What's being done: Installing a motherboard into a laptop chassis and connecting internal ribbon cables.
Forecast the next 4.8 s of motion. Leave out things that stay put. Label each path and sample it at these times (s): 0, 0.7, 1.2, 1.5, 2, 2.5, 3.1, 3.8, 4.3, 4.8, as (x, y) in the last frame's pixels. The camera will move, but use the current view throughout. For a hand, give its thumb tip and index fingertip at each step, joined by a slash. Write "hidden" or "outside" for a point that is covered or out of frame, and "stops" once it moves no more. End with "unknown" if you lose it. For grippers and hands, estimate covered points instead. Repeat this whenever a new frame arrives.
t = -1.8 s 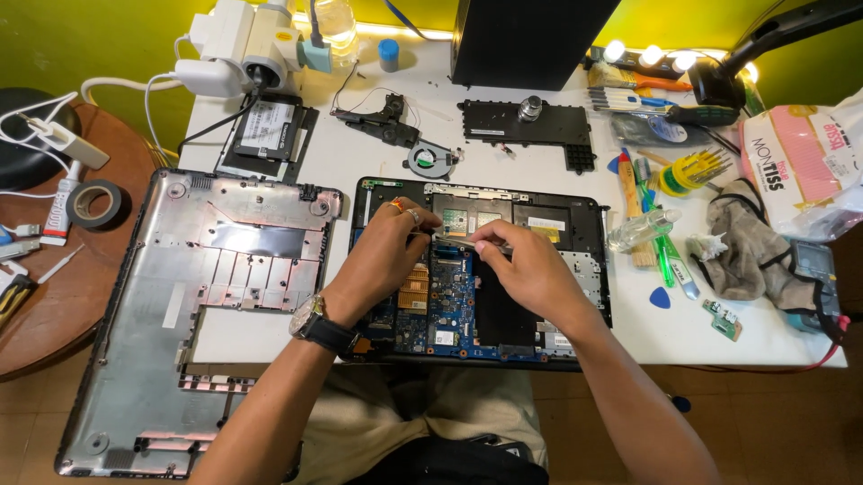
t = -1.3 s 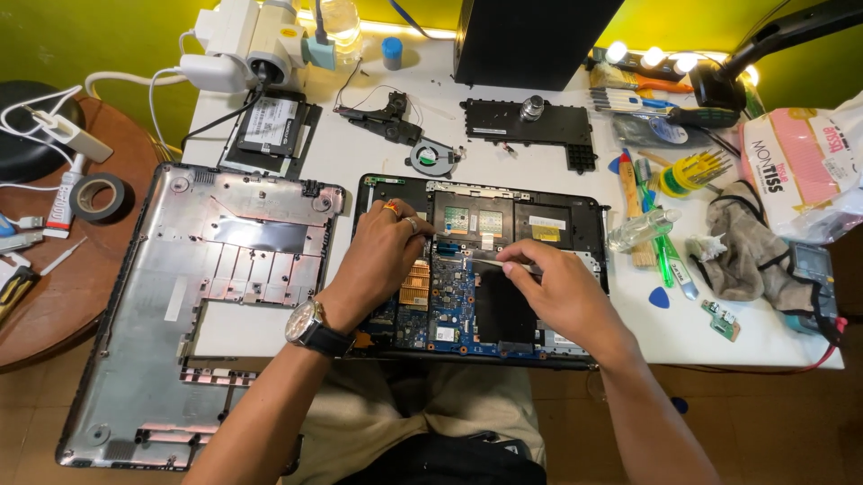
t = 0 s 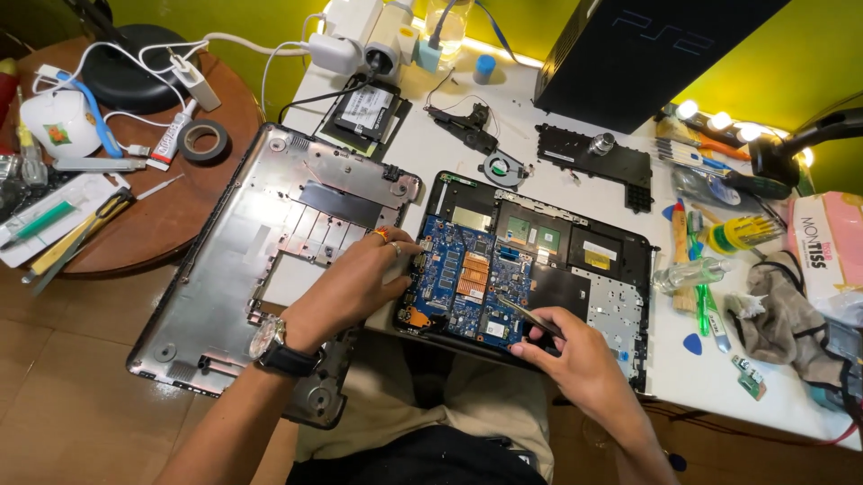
metal tweezers: (531, 318) (533, 320) (535, 309) (533, 310) (517, 241) (467, 221) (459, 210) (483, 322) (557, 309) (565, 333)
left hand: (406, 281)/(420, 248) (404, 277)/(425, 240) (405, 277)/(424, 240) (400, 281)/(423, 239) (401, 286)/(416, 238) (403, 282)/(416, 235) (402, 281)/(417, 236) (407, 281)/(418, 236) (417, 282)/(428, 238) (486, 338)/(494, 297)
right hand: (514, 348)/(527, 318) (519, 345)/(524, 322) (507, 322)/(529, 299) (508, 322)/(529, 301) (512, 238)/(510, 237) (472, 217)/(467, 216) (469, 206)/(464, 212) (488, 328)/(480, 317) (560, 309)/(553, 303) (569, 332)/(561, 330)

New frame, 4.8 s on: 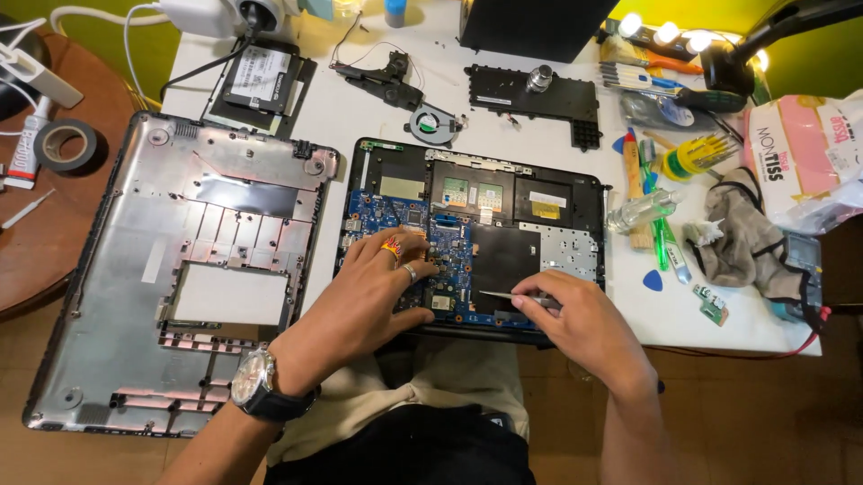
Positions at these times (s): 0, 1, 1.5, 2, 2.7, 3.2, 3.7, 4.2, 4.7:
metal tweezers: (516, 298) (492, 275) (489, 273) (491, 273) (497, 270) (492, 269) (493, 275) (500, 272) (488, 309)
left hand: (430, 318)/(435, 272) (468, 259)/(468, 229) (474, 225)/(459, 215) (465, 220)/(452, 216) (467, 218)/(456, 221) (469, 221)/(455, 221) (472, 219)/(456, 219) (470, 221)/(457, 221) (443, 245)/(436, 216)
right hand: (518, 296)/(513, 294) (484, 282)/(488, 272) (479, 285)/(485, 271) (482, 284)/(488, 272) (488, 286)/(492, 278) (488, 282)/(488, 276) (484, 288)/(483, 280) (493, 283)/(494, 275) (480, 328)/(481, 298)

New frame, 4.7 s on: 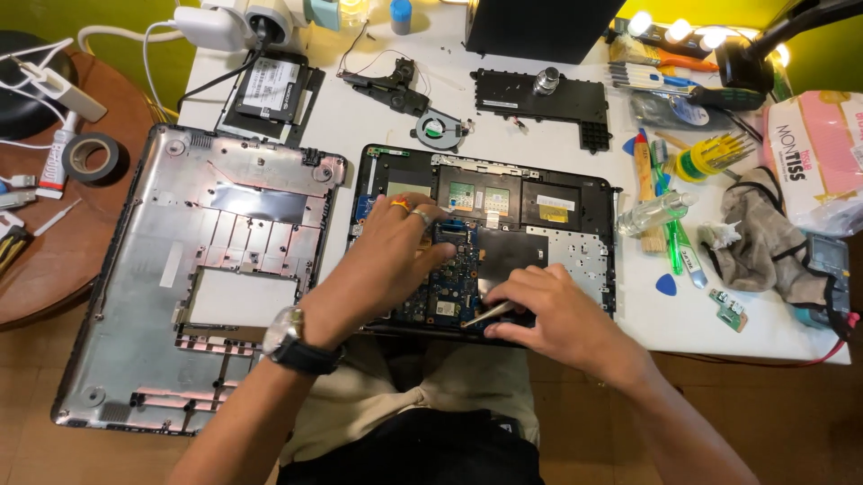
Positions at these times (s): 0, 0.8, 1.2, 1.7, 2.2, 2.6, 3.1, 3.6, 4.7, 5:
blue laptop motherboard: (440, 275) (428, 268) (433, 265) (428, 263) (429, 259) stops
metal tweezers: (494, 313) (488, 316) (488, 313) (486, 254) (486, 245) (482, 249) (481, 247) (482, 246) (480, 239) (480, 239)
left hand: (447, 248)/(441, 219) (418, 320)/(418, 306) (425, 325)/(430, 321) (345, 308)/(351, 239) (351, 315)/(351, 236) (349, 319)/(351, 241) (349, 317)/(351, 241) (332, 305)/(350, 237) (329, 299)/(354, 229) (329, 298)/(353, 227)
right hand: (485, 331)/(487, 301) (489, 328)/(482, 311) (488, 324)/(484, 309) (469, 261)/(479, 231) (464, 259)/(489, 220) (467, 265)/(485, 221) (466, 265)/(482, 218) (467, 262)/(483, 217) (466, 260)/(488, 208) (469, 260)/(491, 208)

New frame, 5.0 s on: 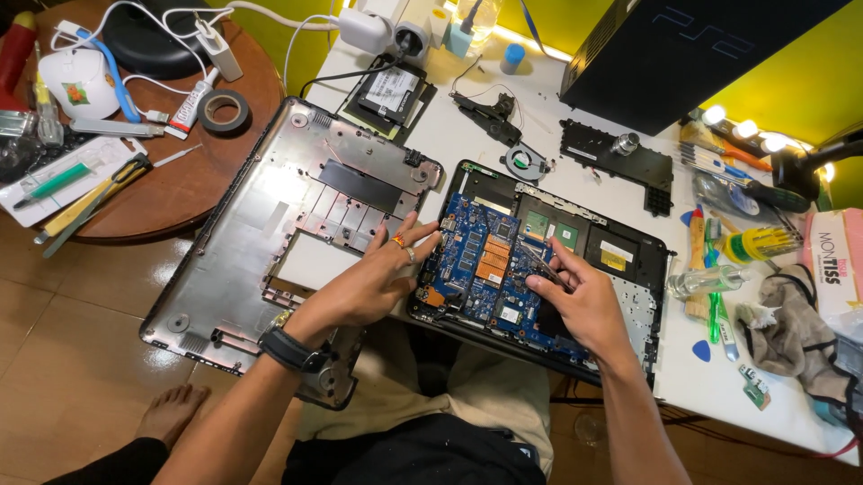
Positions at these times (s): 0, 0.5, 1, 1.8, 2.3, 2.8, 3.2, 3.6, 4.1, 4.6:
metal tweezers: (545, 268) (543, 271) (540, 277) (539, 279) (537, 278) (550, 268) (573, 279) (579, 282) (585, 292) (583, 291)
left hand: (407, 287)/(444, 229) (423, 296)/(441, 233) (422, 298)/(440, 232) (418, 302)/(439, 238) (416, 301)/(440, 236) (434, 277)/(448, 231) (506, 294)/(506, 249) (503, 295)/(504, 247) (486, 278)/(480, 243) (458, 278)/(448, 242)
right hand: (533, 284)/(558, 242) (526, 286)/(551, 244) (526, 286)/(552, 246) (523, 290)/(547, 250) (520, 288)/(544, 250) (554, 276)/(553, 261) (583, 293)/(586, 283) (587, 305)/(602, 287) (599, 334)/(619, 302) (606, 334)/(628, 307)

